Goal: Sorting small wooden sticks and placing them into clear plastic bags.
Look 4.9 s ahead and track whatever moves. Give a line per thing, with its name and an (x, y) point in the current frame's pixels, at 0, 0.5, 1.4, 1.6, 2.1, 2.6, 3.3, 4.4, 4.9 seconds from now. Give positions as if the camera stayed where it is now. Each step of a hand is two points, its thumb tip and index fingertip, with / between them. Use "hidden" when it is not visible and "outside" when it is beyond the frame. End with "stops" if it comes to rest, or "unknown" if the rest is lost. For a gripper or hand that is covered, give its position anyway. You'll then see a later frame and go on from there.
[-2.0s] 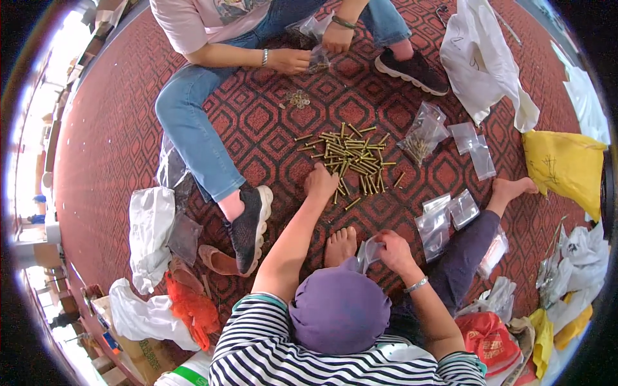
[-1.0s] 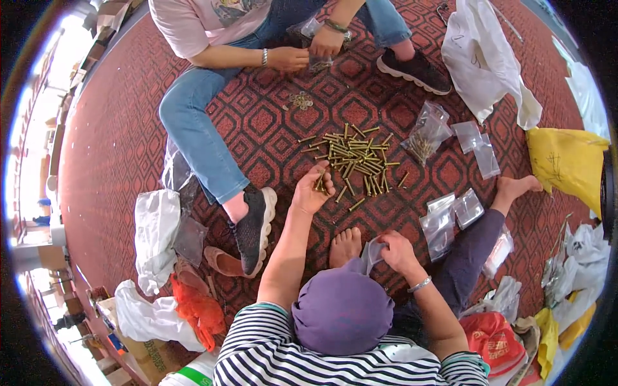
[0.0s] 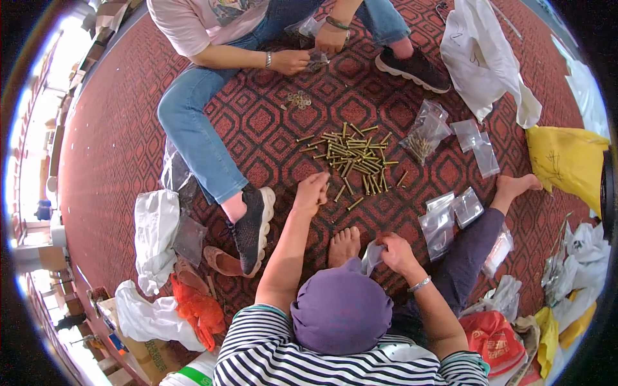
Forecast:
small clear plastic bag: (372, 255) (371, 257) (372, 259) (369, 260) (374, 250) (375, 230) (377, 218) (383, 233) (382, 232)
handful of brass-colored sticks: (323, 189) (336, 189) (338, 190) (344, 187) (358, 199) (375, 214) hidden hidden hidden
left hand: (330, 182)/(330, 183) (336, 192)/(328, 189) (346, 180)/(347, 184) (349, 190)/(346, 190) (353, 205)/(348, 204) (376, 213)/(378, 212) (379, 199)/(384, 189) (354, 194)/(357, 184) (359, 189)/(362, 185)
right hand: (383, 251)/(379, 245) (383, 252)/(378, 245) (385, 254)/(379, 247) (381, 254)/(375, 249) (385, 242)/(382, 233) (386, 228)/(385, 211) (371, 223)/(374, 201) (391, 241)/(391, 221) (390, 241)/(390, 221)

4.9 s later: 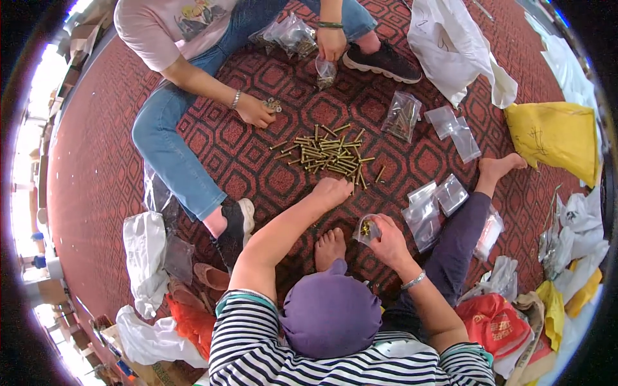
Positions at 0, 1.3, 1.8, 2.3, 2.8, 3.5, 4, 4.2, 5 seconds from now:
handful of brass-colored sticks: hidden (346, 195) (342, 195) (337, 194) (343, 198) (354, 207) hidden hidden hidden
left hand: (340, 189)/(342, 185) (339, 194)/(336, 193) (338, 195)/(336, 194) (354, 189)/(356, 189) (381, 175)/(376, 174) (368, 207)/(369, 202) (372, 206)/(383, 197) (373, 208)/(384, 200) (357, 203)/(360, 194)

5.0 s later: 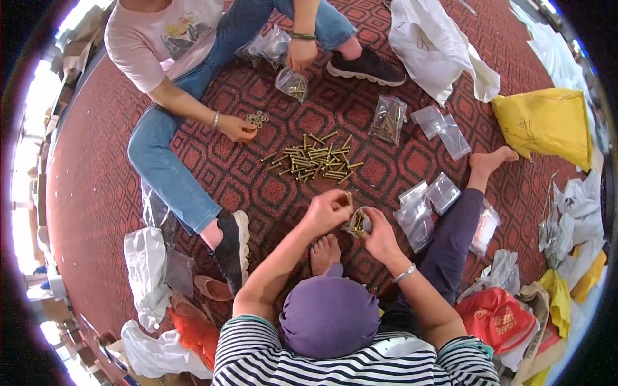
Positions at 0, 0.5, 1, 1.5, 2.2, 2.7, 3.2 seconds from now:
small clear plastic bag: (358, 224) (377, 186) (393, 131) stops
small clear plastic bag: hidden hidden hidden (410, 216) (406, 207) (393, 194) (373, 218)
left hand: (346, 209)/(349, 201) (332, 214)/(332, 206) (339, 225)/(341, 220) (345, 234)/(346, 227) (386, 309)/(386, 294) (307, 259)/(309, 246) (363, 219)/(369, 215)
right hand: (362, 233)/(362, 212) (386, 192)/(380, 175) (414, 186)/(410, 174) (412, 227)/(432, 207) (412, 240)/(416, 226) (417, 215)/(418, 213) (387, 227)/(387, 223)

